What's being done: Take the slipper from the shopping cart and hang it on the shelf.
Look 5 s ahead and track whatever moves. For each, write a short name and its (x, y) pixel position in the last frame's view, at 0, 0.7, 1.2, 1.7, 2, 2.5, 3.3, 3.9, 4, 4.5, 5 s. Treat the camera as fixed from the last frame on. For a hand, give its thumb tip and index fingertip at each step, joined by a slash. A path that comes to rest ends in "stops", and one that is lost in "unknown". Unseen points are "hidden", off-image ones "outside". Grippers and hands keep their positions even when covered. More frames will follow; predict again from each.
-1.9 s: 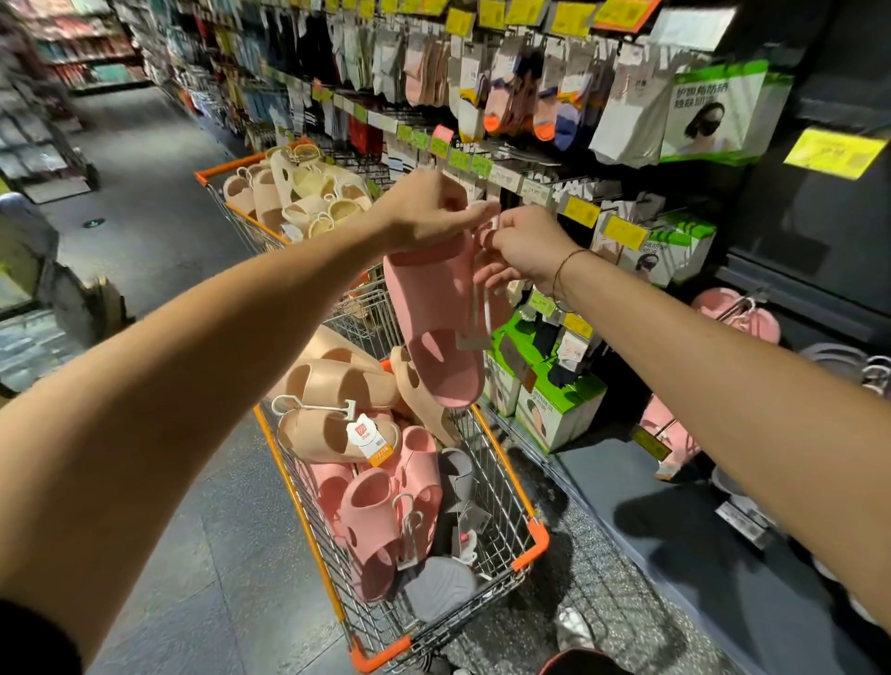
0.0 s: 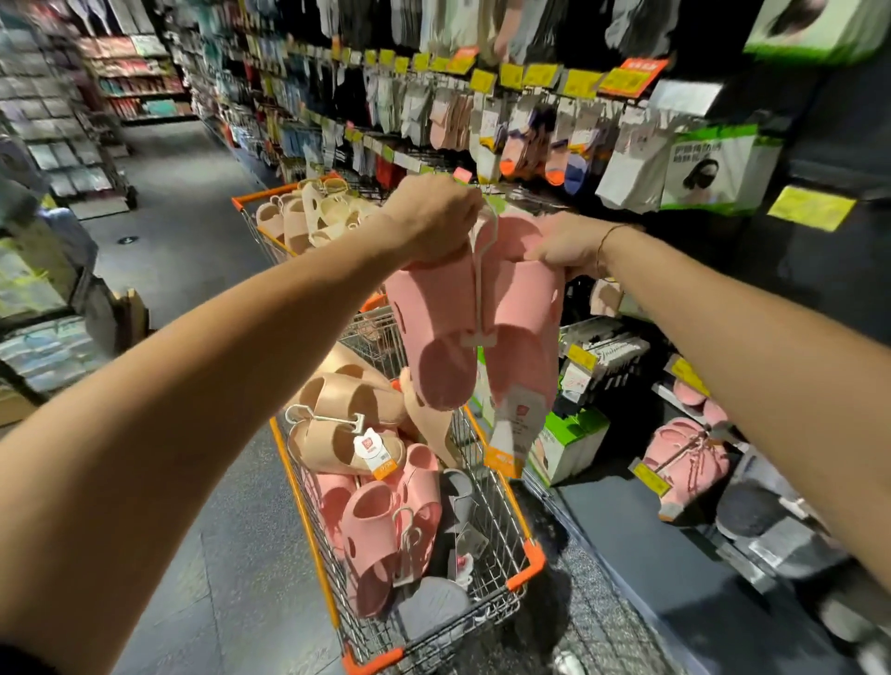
pair of pink slippers: (476, 309) (786, 189) outside hidden hidden hidden outside hidden hidden hidden hidden
left hand: (473, 196)/(456, 217) (843, 26)/(798, 48) outside unknown
right hand: (522, 262)/(523, 260) (878, 95)/outside outside unknown

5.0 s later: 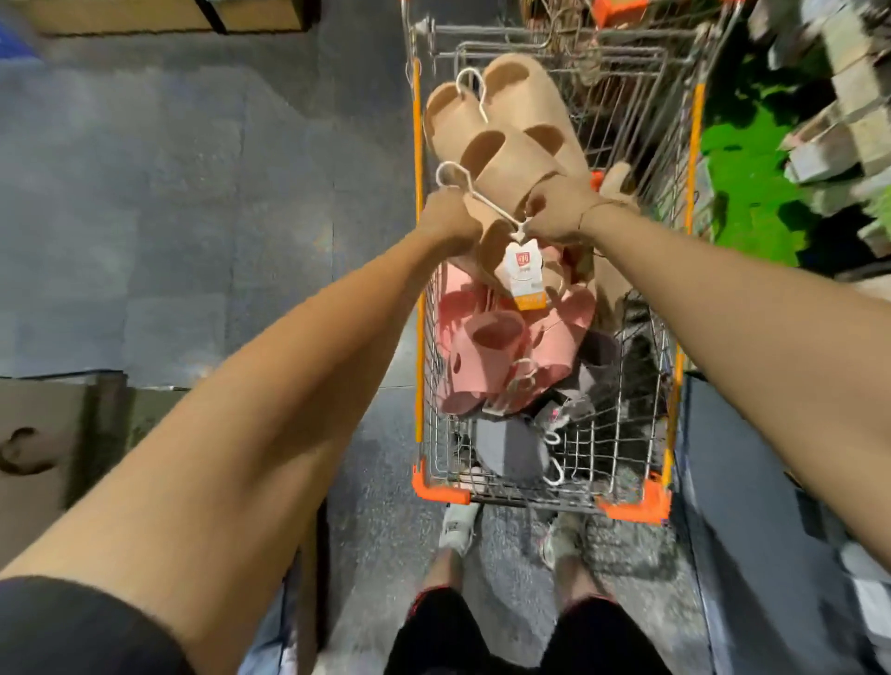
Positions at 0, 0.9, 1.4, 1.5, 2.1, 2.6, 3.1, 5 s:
pair of beige slippers: (507, 206) (615, 112) hidden hidden hidden hidden hidden hidden
left hand: (470, 227)/(462, 223) outside/(626, 9) unknown
right hand: (526, 232)/(531, 229) (631, 91)/(749, 29) unknown

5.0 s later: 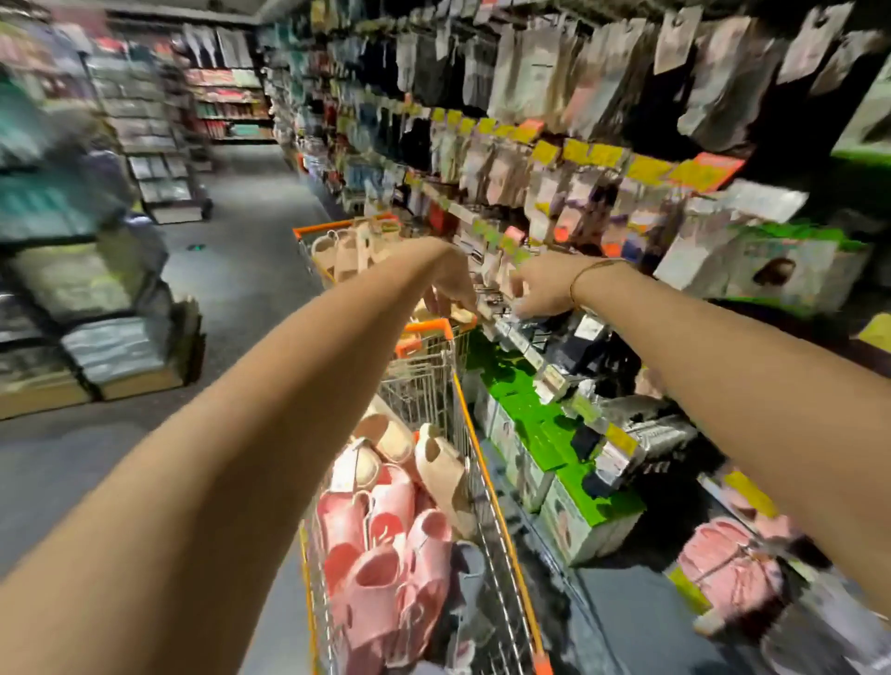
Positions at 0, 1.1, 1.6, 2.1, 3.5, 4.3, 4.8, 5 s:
pair of pink slippers: (397, 592) (400, 571) (405, 584) (401, 590) outside hidden hidden hidden
left hand: (474, 305)/(460, 310) (403, 563)/(398, 549) (412, 585)/(399, 571) (405, 551)/(391, 563) outside unknown
right hand: (514, 319)/(528, 309) (423, 526)/(426, 522) (430, 571)/(431, 536) (417, 558)/(415, 554) outside unknown

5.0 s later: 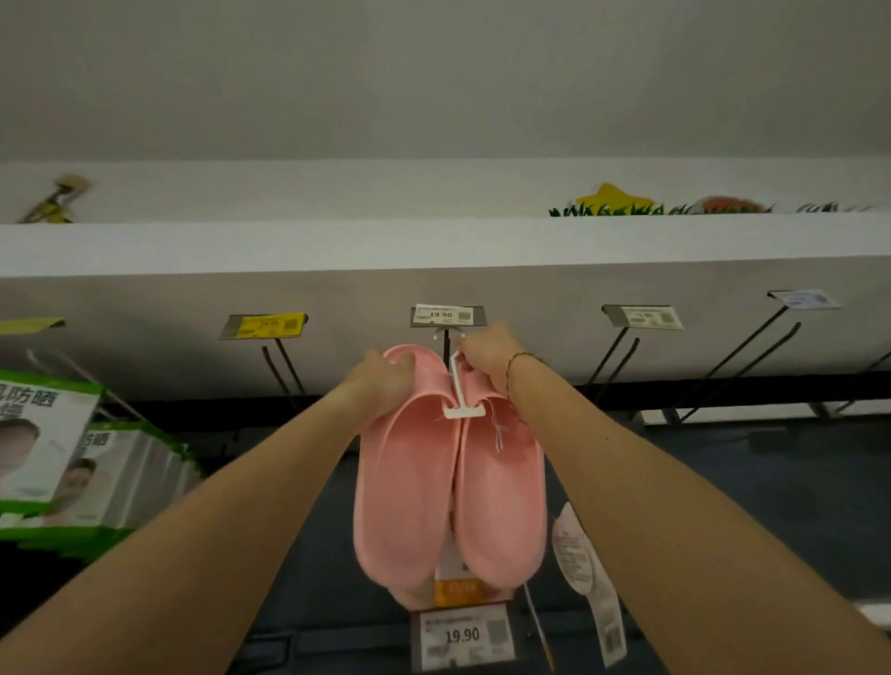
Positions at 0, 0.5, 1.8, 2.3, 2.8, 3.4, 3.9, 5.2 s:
pair of pink slippers: (450, 466) (458, 483) hidden hidden hidden hidden hidden (442, 459)
left hand: (407, 351)/(376, 360) (388, 379)/(380, 401) unknown
right hand: (459, 346)/(456, 356) (453, 372)/(454, 385) unknown

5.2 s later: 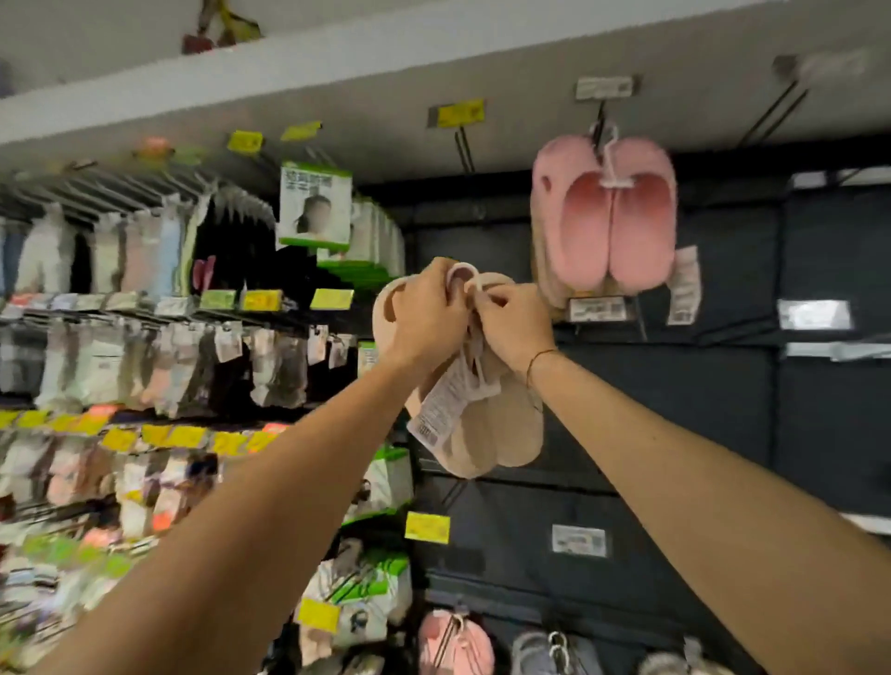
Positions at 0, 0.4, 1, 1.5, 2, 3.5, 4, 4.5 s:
pair of beige slippers: (466, 383) (697, 261) (852, 214) (788, 200) (759, 234) (727, 276) hidden hidden
left hand: (458, 278)/(460, 281) (664, 160)/(664, 140) (860, 156)/(836, 130) (795, 150)/(778, 130) (748, 189)/(748, 171) unknown
right hand: (476, 288)/(475, 323) (722, 139)/(720, 171) (889, 111)/outside (814, 104)/(824, 115) (778, 150)/(777, 159) unknown

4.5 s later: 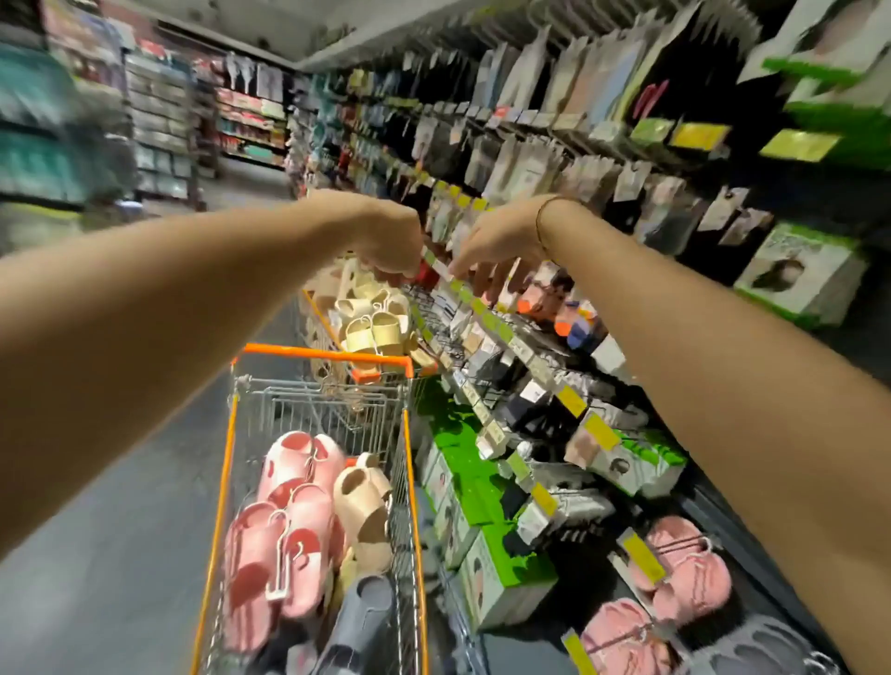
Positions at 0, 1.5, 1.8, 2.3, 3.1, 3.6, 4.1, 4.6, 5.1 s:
pair of pink slippers: (278, 560) (286, 546) (299, 504) (287, 528) (275, 510) (370, 558) (839, 635) hidden hidden
left hand: (408, 274)/(401, 286) (279, 516)/(277, 516) (307, 444)/(302, 448) (302, 423)/(302, 431) (277, 423)/(275, 433) (377, 389)/(376, 411) (836, 478)/(767, 474) unknown
right hand: (449, 276)/(463, 286) (316, 520)/(321, 522) (340, 493)/(351, 502) (339, 506)/(344, 509) (344, 434)/(349, 440) (431, 423)/(435, 430) (819, 524)/(798, 497) unknown

